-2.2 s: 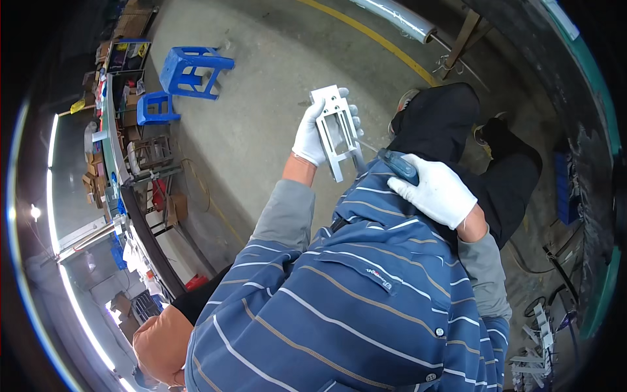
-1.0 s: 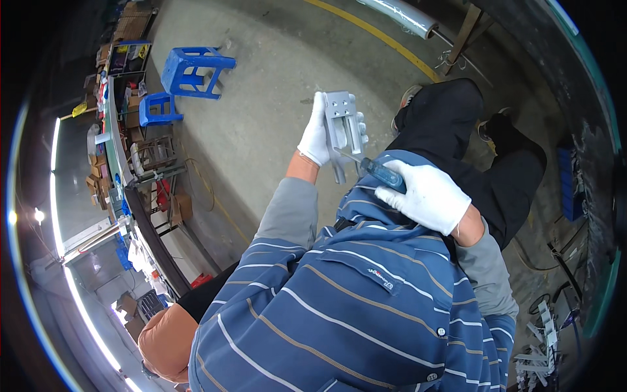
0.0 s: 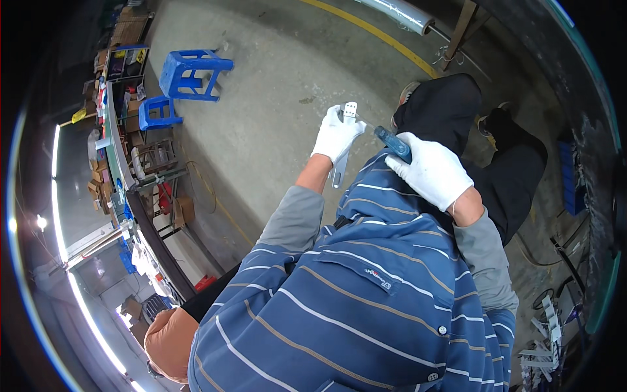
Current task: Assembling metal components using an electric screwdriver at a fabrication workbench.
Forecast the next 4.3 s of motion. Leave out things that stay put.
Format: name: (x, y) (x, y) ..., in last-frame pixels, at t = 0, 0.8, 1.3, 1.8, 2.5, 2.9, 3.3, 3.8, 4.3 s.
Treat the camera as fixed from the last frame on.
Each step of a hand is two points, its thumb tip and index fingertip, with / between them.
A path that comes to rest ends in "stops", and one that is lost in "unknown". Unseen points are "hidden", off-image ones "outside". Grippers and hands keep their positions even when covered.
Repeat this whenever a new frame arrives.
aluminium frame bracket with two prongs: (344, 142) (343, 147) (342, 149) (342, 150) (342, 151) (343, 144) (341, 144) (333, 149) (326, 156)
right hand: (395, 161)/(403, 148) (389, 160)/(397, 147) (391, 158)/(400, 147) (392, 158)/(401, 148) (389, 157)/(398, 151) (391, 165)/(398, 152) (391, 165)/(400, 152) (391, 161)/(398, 158) (380, 163)/(389, 151)

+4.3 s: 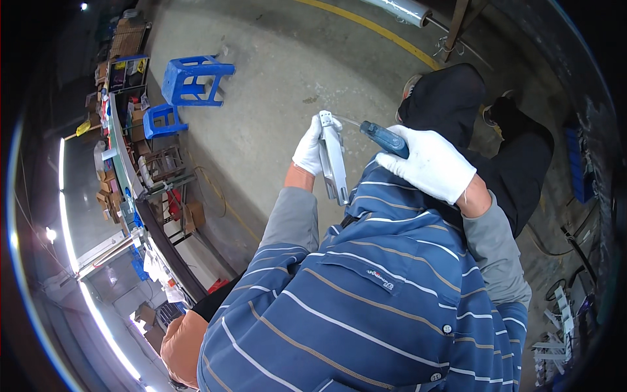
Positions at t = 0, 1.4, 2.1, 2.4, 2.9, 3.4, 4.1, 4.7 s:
blue-handled electric screwdriver: (384, 138) (393, 147) (389, 154) (389, 156) (399, 156) (415, 180) (409, 171) (396, 156)
aluminium frame bracket with two prongs: (332, 155) (340, 155) (335, 159) (337, 159) (336, 143) (330, 126) (330, 123) (345, 122)
left hand: (312, 117)/(336, 123) (317, 113)/(343, 122) (313, 117)/(338, 123) (315, 119)/(340, 124) (308, 109)/(328, 116) (300, 97)/(320, 100) (308, 98)/(318, 97) (318, 93)/(334, 94)
right hand: (385, 159)/(394, 146) (394, 164)/(402, 158) (393, 170)/(398, 162) (394, 170)/(399, 162) (399, 171)/(403, 163) (415, 199)/(418, 187) (413, 186)/(416, 175) (400, 174)/(402, 159)

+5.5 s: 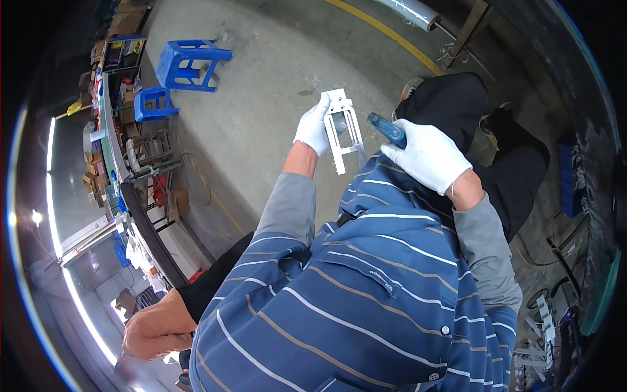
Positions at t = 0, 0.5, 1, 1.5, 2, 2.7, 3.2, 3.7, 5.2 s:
blue-handled electric screwdriver: (387, 129) (386, 141) (407, 145) (397, 151) (397, 144) (387, 138) (391, 145) (390, 178) (480, 163)
aluminium frame bracket with two prongs: (343, 128) (347, 128) (332, 119) (334, 130) (342, 127) (345, 134) (338, 134) (331, 123) (427, 41)
left hand: (327, 98)/(338, 99) (333, 106)/(340, 107) (329, 115)/(335, 104) (294, 103)/(356, 95) (312, 95)/(355, 89) (329, 104)/(364, 99) (320, 103)/(356, 98) (308, 93)/(345, 87) (414, 8)/(422, 19)
right hand: (392, 150)/(399, 140) (395, 156)/(404, 151) (405, 160)/(409, 154) (397, 171)/(397, 158) (398, 162)/(402, 158) (395, 153)/(401, 147) (396, 162)/(404, 157) (397, 196)/(400, 182) (472, 182)/(469, 160)

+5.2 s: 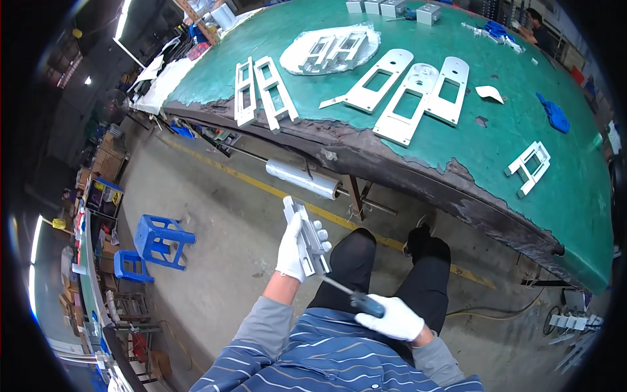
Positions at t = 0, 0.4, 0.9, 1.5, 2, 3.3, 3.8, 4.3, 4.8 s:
blue-handled electric screwdriver: (366, 304) (390, 288) (385, 278) (386, 275) hidden (332, 321) (340, 324) (316, 312) (316, 299)
aluminium frame bracket with two prongs: (307, 236) (337, 181) (360, 23) (359, 31) (358, 39) hidden hidden hidden hidden
aluminium frame bracket with two prongs: (530, 167) (530, 167) (530, 167) (530, 167) (522, 180) (280, 279) (276, 275) (282, 283) (285, 287)
left hand: (293, 215)/(304, 216) (347, 171)/(336, 156) (357, 38)/(340, 28) (463, 68)/(450, 45) (533, 173)/(522, 138) (266, 272)/(273, 267) (265, 271)/(275, 258) (254, 270)/(287, 264) (259, 271)/(289, 267)
right hand: (361, 319)/(360, 305) (389, 303)/(379, 293) (385, 288)/(377, 286) (385, 286)/(378, 286) (416, 267)/(408, 264) (328, 330)/(336, 313) (333, 334)/(340, 318) (311, 323)/(318, 313) (311, 311)/(321, 298)

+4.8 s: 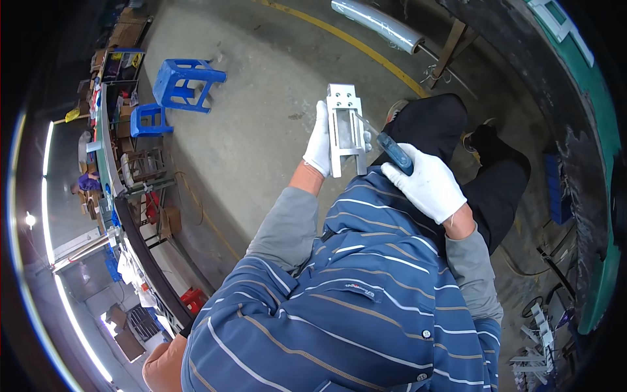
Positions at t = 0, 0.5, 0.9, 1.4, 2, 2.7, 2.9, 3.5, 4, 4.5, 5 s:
blue-handled electric screwdriver: (394, 153) (386, 151) (395, 145) (406, 143) (397, 150) (402, 159) (401, 156) (402, 154) (405, 153) (408, 155) (409, 165)
aluminium frame bracket with two prongs: (346, 128) (341, 139) (340, 139) (337, 141) (333, 152) (332, 152) (332, 156) (337, 152) (336, 154) (333, 156) (347, 155)
left hand: (318, 101)/(356, 105) (316, 112)/(355, 120) (332, 122)/(354, 124) (340, 132)/(353, 117) (317, 114)/(342, 129) (321, 119)/(338, 129) (324, 124)/(338, 133) (326, 122)/(342, 131) (327, 122)/(343, 131) (314, 118)/(349, 126) (302, 113)/(365, 119)
right hand: (388, 166)/(398, 153) (384, 164)/(390, 155) (387, 158)/(394, 152) (396, 157)/(403, 166) (388, 164)/(397, 173) (393, 174)/(399, 177) (390, 174)/(396, 177) (394, 169)/(400, 175) (394, 169)/(402, 177) (396, 171)/(402, 177) (400, 181)/(402, 179)

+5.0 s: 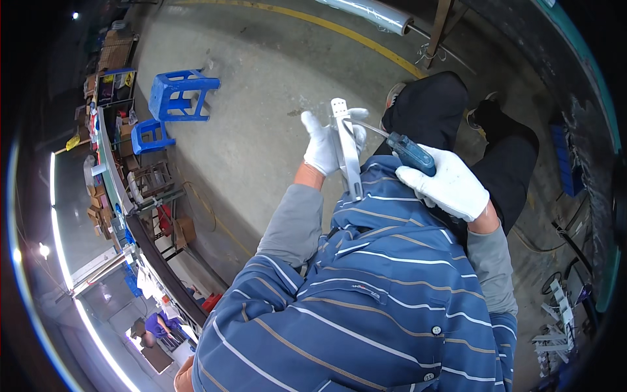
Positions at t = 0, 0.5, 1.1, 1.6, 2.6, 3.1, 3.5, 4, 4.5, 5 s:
blue-handled electric screwdriver: (410, 153) (437, 159) (414, 144) (404, 140) (408, 186) (417, 149) (404, 145) (404, 166) (419, 185) (408, 146)
aluminium frame bracket with two prongs: (347, 148) (355, 127) (347, 130) (346, 137) (337, 129) (330, 145) (325, 156) (322, 142) stops
left hand: (296, 111)/(361, 109) (327, 92)/(387, 94) (331, 96)/(365, 91) (326, 100)/(366, 99) (316, 95)/(358, 90) (322, 117)/(344, 113) (316, 125)/(332, 122) (306, 110)/(322, 107) (305, 106)/(333, 104) (319, 104)/(359, 106)
right hand: (402, 171)/(405, 168) (422, 171)/(423, 175) (405, 159)/(410, 153) (398, 158)/(405, 155) (404, 205)/(412, 193) (405, 171)/(413, 167) (394, 167)/(402, 163) (396, 185)/(406, 183) (406, 210)/(413, 203) (396, 171)/(406, 176)

